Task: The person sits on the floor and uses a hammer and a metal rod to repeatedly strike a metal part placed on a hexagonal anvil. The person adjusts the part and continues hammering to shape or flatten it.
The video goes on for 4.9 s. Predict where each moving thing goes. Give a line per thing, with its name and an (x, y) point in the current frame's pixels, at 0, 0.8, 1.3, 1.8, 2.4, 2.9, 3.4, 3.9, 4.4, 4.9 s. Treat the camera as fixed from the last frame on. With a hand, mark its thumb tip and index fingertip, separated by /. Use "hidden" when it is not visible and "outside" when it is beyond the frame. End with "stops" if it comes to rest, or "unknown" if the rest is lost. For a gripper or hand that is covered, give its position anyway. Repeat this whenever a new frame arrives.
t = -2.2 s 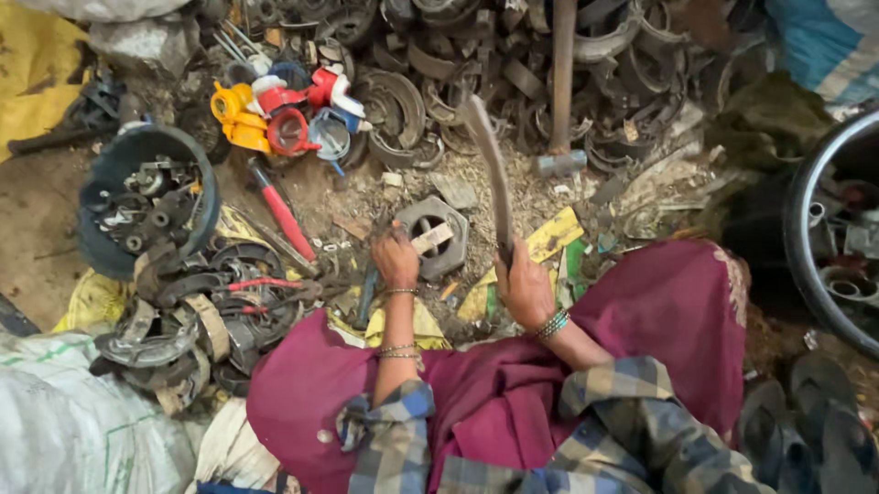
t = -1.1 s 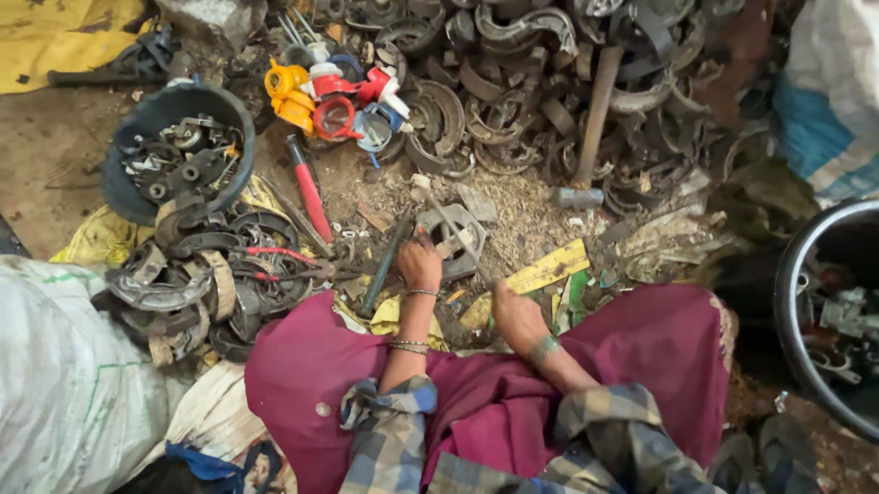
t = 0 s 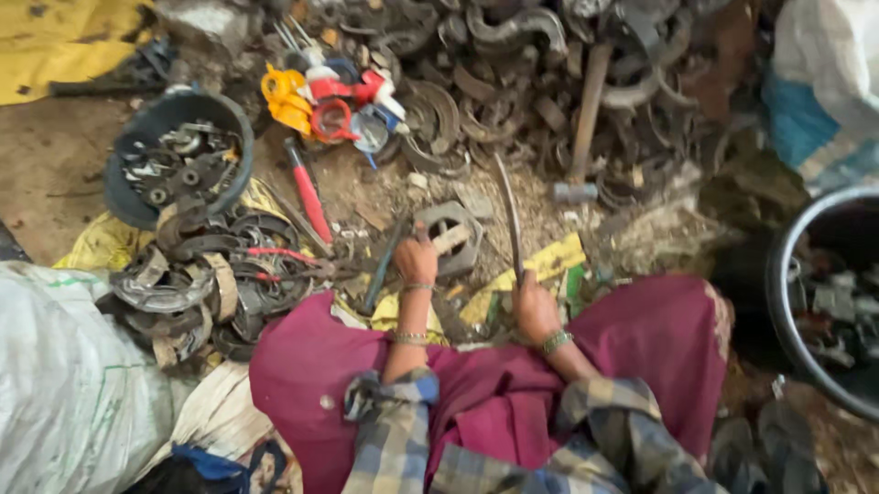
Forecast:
long curved metal blade: (512, 231) (503, 239) (485, 213) (493, 234) (496, 227) (508, 229) (532, 246) (515, 241) (520, 246) (531, 264)
curved brake shoe with tan lining: (446, 242) (461, 250) (467, 251) (469, 249) (468, 259) (464, 245) (440, 221) hidden hidden hidden
left hand: (422, 226)/(422, 255) (444, 226)/(434, 262) (448, 223)/(439, 250) (453, 222)/(442, 249) (455, 224)/(444, 256) (440, 219)/(433, 249) (413, 215)/(415, 214) (264, 255)/(275, 211) (278, 246)/(295, 207) (323, 211)/(345, 187)
right hand: (512, 297)/(524, 292) (504, 291)/(516, 286) (503, 286)/(512, 274) (506, 280)/(515, 270) (506, 274)/(514, 262) (506, 281)/(522, 271) (516, 274)/(537, 271) (506, 272)/(517, 255) (508, 277)/(516, 255) (695, 172)/(695, 168)

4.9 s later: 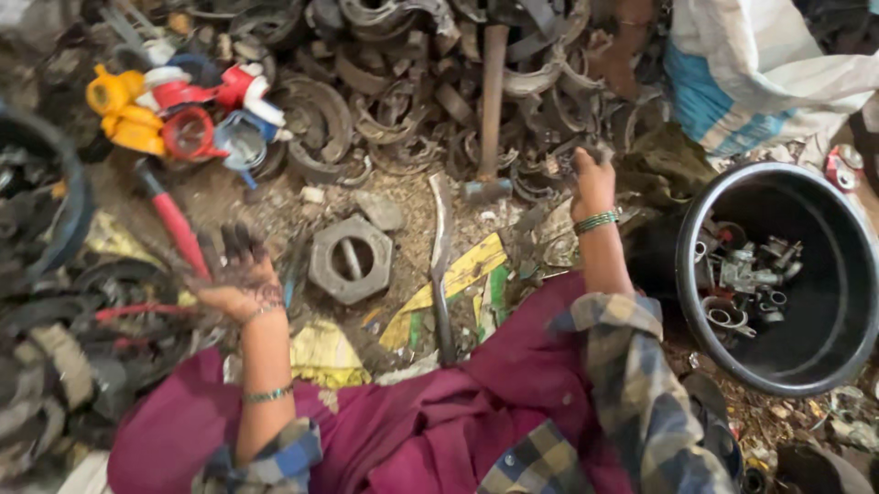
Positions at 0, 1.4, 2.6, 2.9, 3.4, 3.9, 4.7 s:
curved brake shoe with grey lining: hidden hidden (553, 124) (509, 155) (447, 228) (379, 241) (371, 244)
left hand: (170, 265)/(197, 228) (236, 235)/(266, 208) (247, 235)/(282, 212) (293, 222)/(319, 213) (436, 272)/(411, 225) (385, 274)/(367, 258) (389, 264)/(368, 249)
right hand: (579, 151)/(579, 146) (518, 132)/(545, 104) (593, 108)/(571, 110) (544, 125)/(520, 124) (458, 192)/(434, 200) (494, 241)/(483, 236) (471, 274)/(472, 269)

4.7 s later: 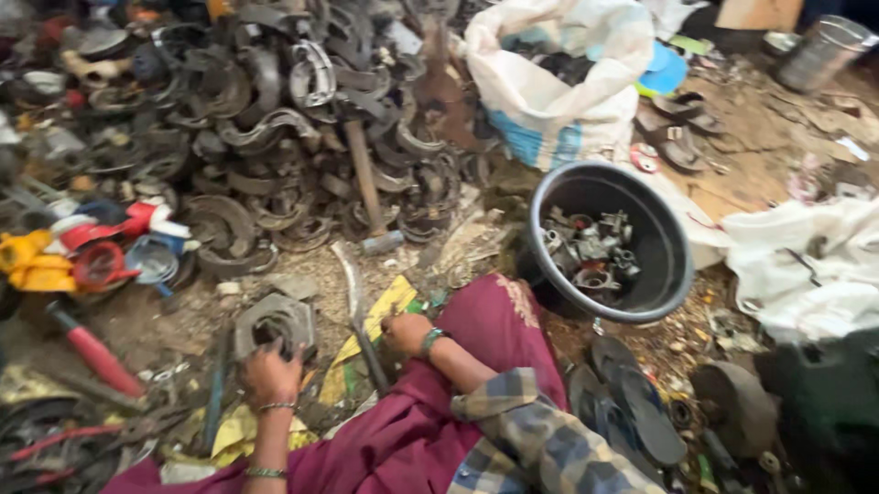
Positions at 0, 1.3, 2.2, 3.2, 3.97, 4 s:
curved brake shoe with grey lining: (282, 332) (262, 332) (264, 329) (265, 363) stops
wooden-handled hammer: (367, 185) (367, 185) (424, 251) (332, 386) (343, 323) (339, 323)
left hand: (304, 346)/(280, 338) (271, 328)/(230, 325) (275, 326)/(245, 324) (298, 368)/(286, 367) (298, 382)/(292, 383) (298, 383)/(291, 383)
right hand: (384, 333)/(386, 329) (393, 276)/(379, 258) (417, 265)/(415, 263) (302, 383)/(308, 369) (320, 335)/(321, 316) (319, 333)/(320, 311)

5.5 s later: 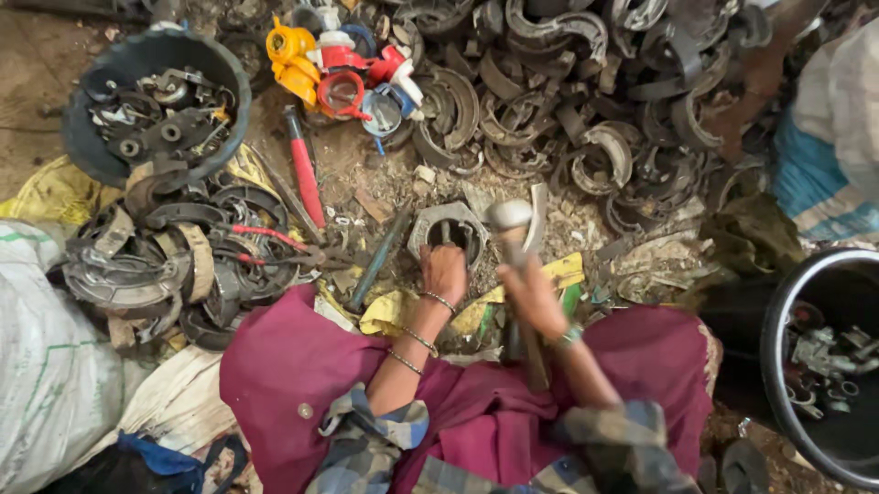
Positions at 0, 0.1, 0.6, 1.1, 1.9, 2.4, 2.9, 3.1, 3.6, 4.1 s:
wooden-handled hammer: (523, 291) (521, 296) (539, 289) (616, 270) (527, 303) (613, 275) (631, 283) (567, 291) (661, 280) (581, 298)
right hand: (505, 265)/(515, 256) (497, 263)/(507, 252) (520, 273)/(527, 271) (600, 287)/(602, 271) (507, 284)/(509, 276) (587, 288)/(585, 267) (619, 302)/(609, 276) (547, 288)/(548, 277) (659, 302)/(649, 272) (572, 293)/(563, 288)

